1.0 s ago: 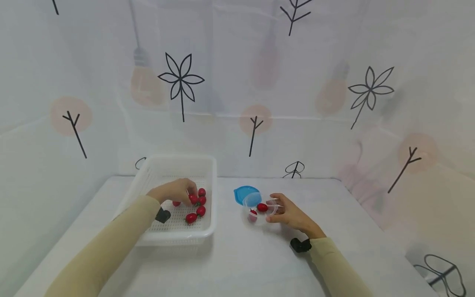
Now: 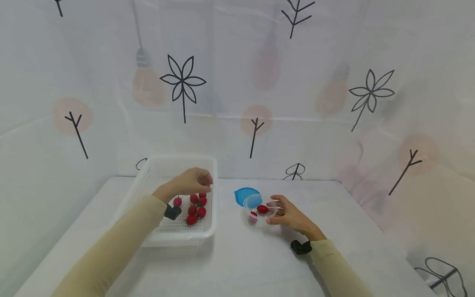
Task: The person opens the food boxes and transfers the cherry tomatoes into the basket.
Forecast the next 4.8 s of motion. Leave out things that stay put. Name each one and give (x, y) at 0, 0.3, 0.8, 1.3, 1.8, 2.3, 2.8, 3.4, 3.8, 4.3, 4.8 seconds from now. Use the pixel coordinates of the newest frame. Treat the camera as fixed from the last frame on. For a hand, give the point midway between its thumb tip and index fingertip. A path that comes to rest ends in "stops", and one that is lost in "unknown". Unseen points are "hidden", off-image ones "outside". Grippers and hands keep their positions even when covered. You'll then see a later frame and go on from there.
red cherry tomato: (262, 209) (262, 209) (262, 209) (262, 209) (264, 209) (264, 212) (264, 213) (264, 213) (263, 202) (243, 188) (210, 191)
left hand: (218, 189) (237, 189) (262, 196) (270, 208) (271, 211) (272, 215) (273, 216) (273, 217) (269, 207) (250, 192) (217, 193)

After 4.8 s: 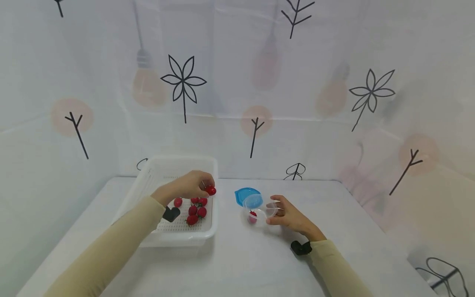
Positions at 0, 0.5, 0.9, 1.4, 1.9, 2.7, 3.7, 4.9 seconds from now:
red cherry tomato: (211, 191) (195, 195) (190, 199) stops
left hand: (218, 193) (201, 198) (196, 202) (195, 203) (200, 199) (241, 189) (269, 211) (269, 218)

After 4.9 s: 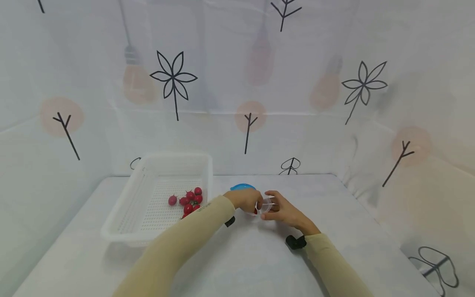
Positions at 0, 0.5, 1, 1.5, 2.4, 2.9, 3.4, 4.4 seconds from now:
red cherry tomato: (255, 210) (256, 210) (257, 202) (248, 194) (197, 190) (184, 199) (177, 203) (178, 210)
left hand: (264, 213) (263, 213) (265, 207) (257, 197) (206, 193) (192, 202) (188, 204) (190, 201)

